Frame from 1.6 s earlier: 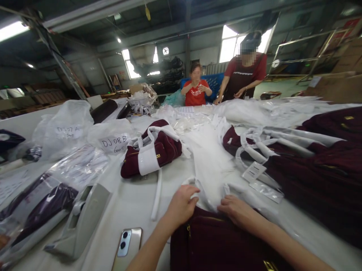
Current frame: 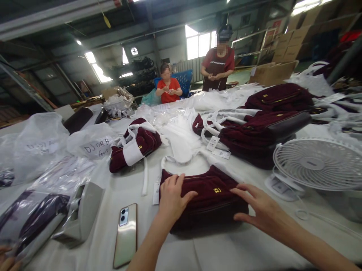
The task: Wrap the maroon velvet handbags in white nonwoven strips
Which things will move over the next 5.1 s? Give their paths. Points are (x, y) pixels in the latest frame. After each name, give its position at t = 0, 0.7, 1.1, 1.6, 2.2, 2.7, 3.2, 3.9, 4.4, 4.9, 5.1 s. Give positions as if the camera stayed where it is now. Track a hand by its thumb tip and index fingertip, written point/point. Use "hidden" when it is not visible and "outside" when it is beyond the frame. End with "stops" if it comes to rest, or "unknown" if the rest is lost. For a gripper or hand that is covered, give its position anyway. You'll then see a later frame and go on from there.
left hand: (192, 193)/(183, 177) (174, 214)/(167, 206) (171, 218)/(166, 205) (187, 208)/(190, 211) (190, 217)/(195, 218) (189, 211)/(188, 214) (189, 206)/(186, 211) (189, 221)/(200, 216) (189, 222)/(200, 215) (157, 187)/(156, 191) (159, 194)/(158, 198)
right hand: (235, 212)/(231, 192) (232, 205)/(234, 191) (229, 203)/(233, 195) (232, 203)/(235, 194) (221, 207)/(216, 208) (224, 207)/(217, 206) (217, 202)/(220, 204) (222, 218)/(219, 214) (198, 210)/(188, 190) stops

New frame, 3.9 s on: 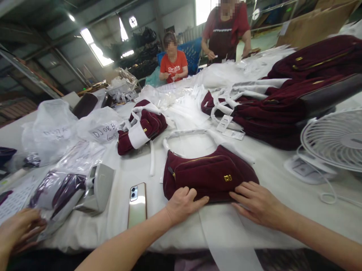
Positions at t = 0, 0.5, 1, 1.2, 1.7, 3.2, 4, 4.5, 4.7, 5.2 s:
maroon velvet handbag: (209, 177) (209, 175) (207, 174) (207, 174) (209, 175) (215, 168) (209, 176) stops
left hand: (197, 200)/(209, 196) (197, 200)/(208, 195) (164, 168)/(164, 172) (167, 175)/(166, 179) (231, 193)/(230, 167) unknown
right hand: (233, 199)/(229, 195) (207, 190)/(195, 171) (205, 188)/(194, 170) (206, 189)/(194, 171) (212, 196)/(199, 172) (225, 157)/(218, 152) (207, 170)/(204, 159) (208, 201)/(198, 183) (211, 192)/(198, 184) (215, 192)/(199, 190)

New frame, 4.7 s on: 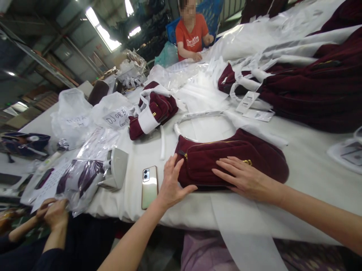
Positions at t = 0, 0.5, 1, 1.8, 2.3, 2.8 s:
maroon velvet handbag: (229, 161) (228, 162) (225, 160) (226, 161) (229, 152) (232, 158)
left hand: (194, 180)/(185, 158) (182, 181)/(187, 177) (219, 180)/(223, 161) (239, 186)/(233, 159) unknown
right hand: (227, 180)/(212, 171) (232, 180)/(213, 177) (233, 188)/(214, 179) (228, 163)/(219, 147) (231, 163)/(222, 145) (232, 167)/(225, 147)

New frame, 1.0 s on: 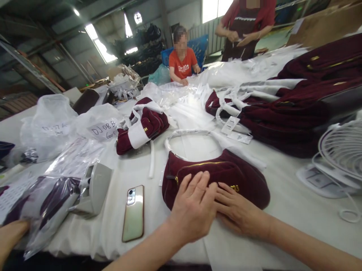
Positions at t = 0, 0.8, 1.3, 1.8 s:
maroon velvet handbag: (214, 183) (214, 183) (217, 175) (220, 181)
left hand: (209, 206)/(211, 185) (227, 209)/(220, 180) unknown
right hand: (221, 212)/(204, 203) (216, 185)/(207, 168) (219, 185)/(210, 167) (220, 190)/(213, 169)

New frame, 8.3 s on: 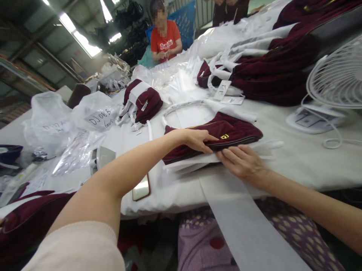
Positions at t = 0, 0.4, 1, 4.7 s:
maroon velvet handbag: (210, 139) (211, 141) (201, 144) (214, 141)
folded white padding sheet: (212, 160) (208, 162) (228, 161) (166, 165)
left hand: (211, 151)/(220, 141) (223, 166)/(217, 147) (212, 162)/(221, 147) (221, 156)/(223, 149)
right hand: (223, 157)/(216, 156) (217, 160)/(219, 163) (241, 160)/(234, 158) (210, 119)/(193, 128)

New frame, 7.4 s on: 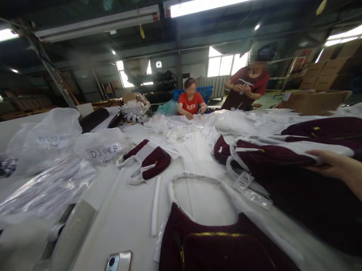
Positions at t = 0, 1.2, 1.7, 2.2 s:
maroon velvet handbag: (221, 247) outside (220, 264) outside
long white nonwoven strip: hidden (205, 203) (211, 219) (209, 214)

